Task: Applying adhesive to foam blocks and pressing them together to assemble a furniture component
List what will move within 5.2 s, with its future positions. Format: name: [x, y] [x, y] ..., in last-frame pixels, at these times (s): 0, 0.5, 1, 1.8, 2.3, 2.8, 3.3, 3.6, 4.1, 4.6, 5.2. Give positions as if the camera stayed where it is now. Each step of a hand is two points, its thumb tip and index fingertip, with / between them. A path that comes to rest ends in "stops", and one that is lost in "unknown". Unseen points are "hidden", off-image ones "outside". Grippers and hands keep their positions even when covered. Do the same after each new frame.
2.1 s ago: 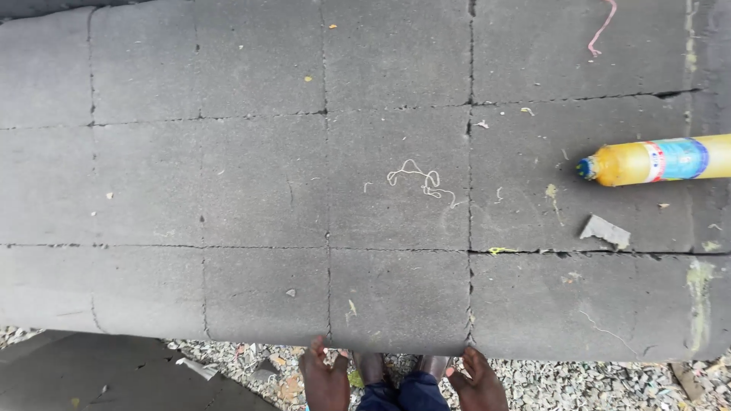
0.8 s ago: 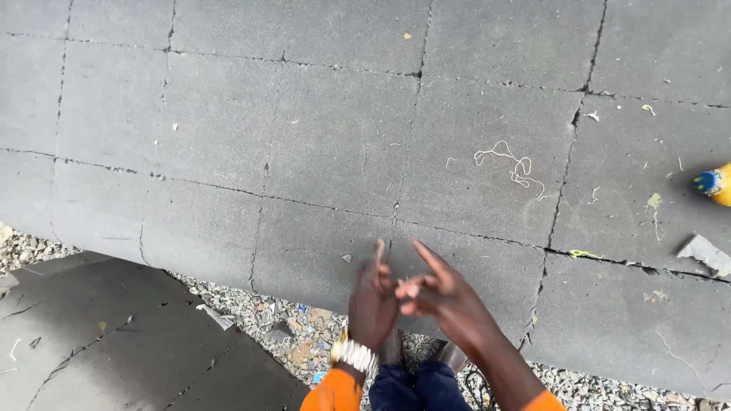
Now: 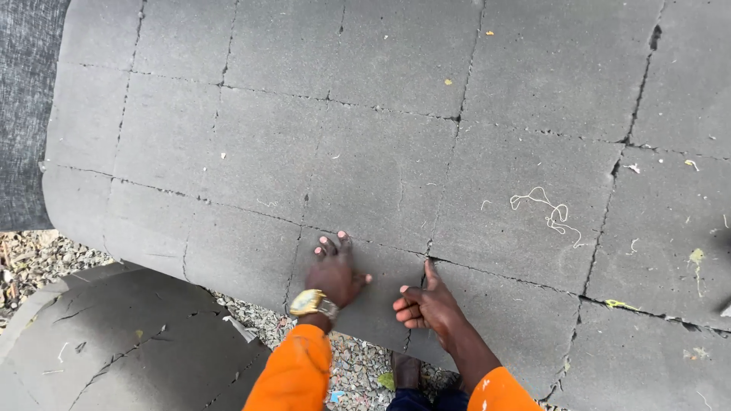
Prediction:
yellow glue bottle with blue cap: outside outside outside outside [637, 309] [596, 313] [531, 328] [529, 322] [534, 309] [484, 260] [489, 268]
left hand: [369, 277]/[342, 232] [356, 289]/[341, 237] [414, 262]/[385, 243] [440, 282]/[424, 259] [402, 294]/[407, 273] [423, 258]/[402, 263] [410, 258]/[407, 281] [409, 253]/[403, 277] [417, 264]/[410, 280] [406, 275]/[401, 297] [403, 276]/[395, 295]
right hand: [404, 288]/[430, 263] [401, 290]/[432, 267] [414, 314]/[413, 269] outside [677, 338]/[641, 290] [640, 316]/[610, 291] [552, 332]/[555, 311] [544, 326]/[552, 307] [544, 309]/[554, 294] [469, 262]/[496, 241] [473, 270]/[508, 250]

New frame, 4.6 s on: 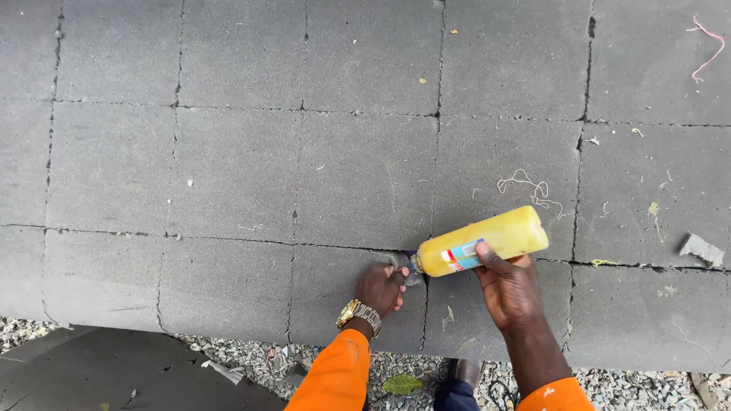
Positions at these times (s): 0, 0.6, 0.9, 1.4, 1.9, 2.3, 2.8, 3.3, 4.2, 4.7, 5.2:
yellow glue bottle with blue cap: [480, 242] [487, 249] [493, 251] [477, 259] [495, 270] [508, 266] [514, 259] [560, 273] [688, 348] outside outside
left hand: [409, 271]/[408, 294] [405, 273]/[401, 294] [404, 274]/[401, 294] [404, 271]/[402, 291] [403, 267]/[403, 288] [404, 271]/[401, 286] [418, 299]/[425, 258] [429, 343]/[433, 295] [496, 302]/[501, 259] [537, 297]/[526, 260] [516, 265]/[520, 266]
right hand: [476, 245]/[493, 222] [484, 252]/[508, 227] [490, 251]/[515, 229] [475, 262]/[496, 240] [523, 272]/[503, 262] [539, 268]/[505, 260] [543, 259]/[509, 250] [589, 276]/[551, 262] [706, 358]/[654, 332] outside/[694, 357] outside/[688, 362]

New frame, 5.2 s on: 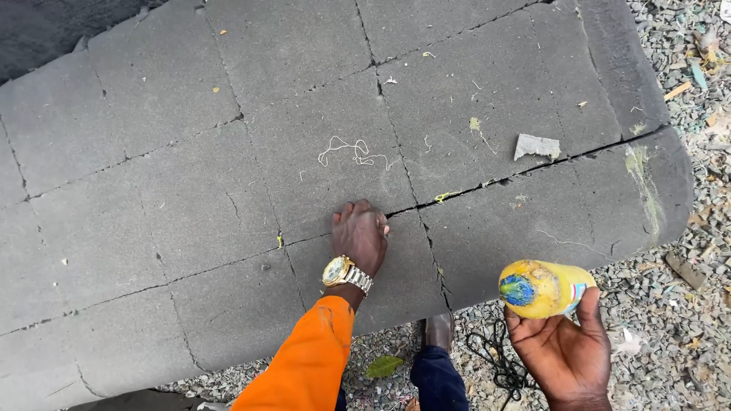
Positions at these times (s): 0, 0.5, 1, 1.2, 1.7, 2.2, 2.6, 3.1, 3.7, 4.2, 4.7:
yellow glue bottle with blue cap: [546, 289] [557, 286] [567, 285] [564, 277] [536, 247] [390, 290] outside outside outside outside outside
left hand: [379, 229]/[383, 229] [427, 222]/[431, 216] [423, 242]/[426, 219] [435, 256]/[425, 212] [356, 305]/[330, 259] [322, 336]/[306, 299] outside outside outside outside outside
right hand: [594, 288]/[553, 270] [606, 285]/[565, 265] [616, 285]/[574, 268] [614, 275]/[572, 258] [584, 231]/[539, 225] [409, 268]/[393, 260] [218, 405]/[226, 401] outside outside outside outside

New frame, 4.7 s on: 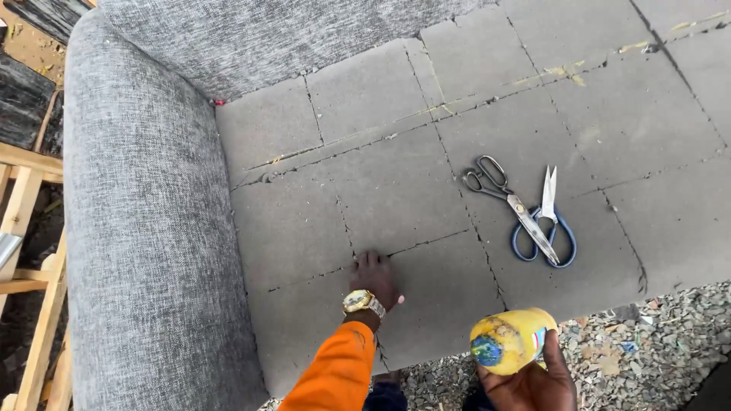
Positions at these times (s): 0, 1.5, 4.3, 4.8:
yellow glue bottle with blue cap: [513, 339] [537, 330] hidden hidden
left hand: [401, 300]/[383, 264] [356, 333]/[297, 293] [289, 302]/[254, 295] [308, 349]/[267, 333]
right hand: [552, 329]/[514, 319] [568, 309]/[524, 322] unknown

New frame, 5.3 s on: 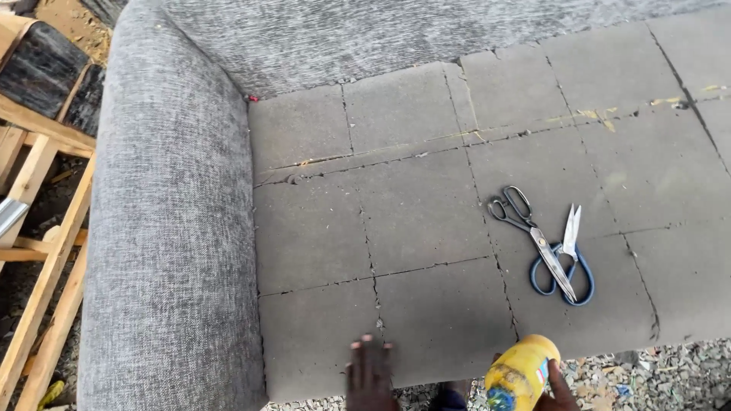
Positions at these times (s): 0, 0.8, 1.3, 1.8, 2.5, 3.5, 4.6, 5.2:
yellow glue bottle with blue cap: [521, 372] [641, 282] [607, 22] stops
left hand: [386, 389]/[385, 345] [404, 318]/[384, 322] [416, 313]/[376, 293] [417, 315]/[382, 289] [401, 297]/[381, 284] [412, 358]/[383, 335] unknown
right hand: [554, 352]/[505, 360] [683, 281]/[658, 279] [491, 320]/[502, 296] [480, 309]/[509, 278] [476, 271]/[497, 254] [495, 352]/[517, 327] [559, 388]/[543, 364] unknown

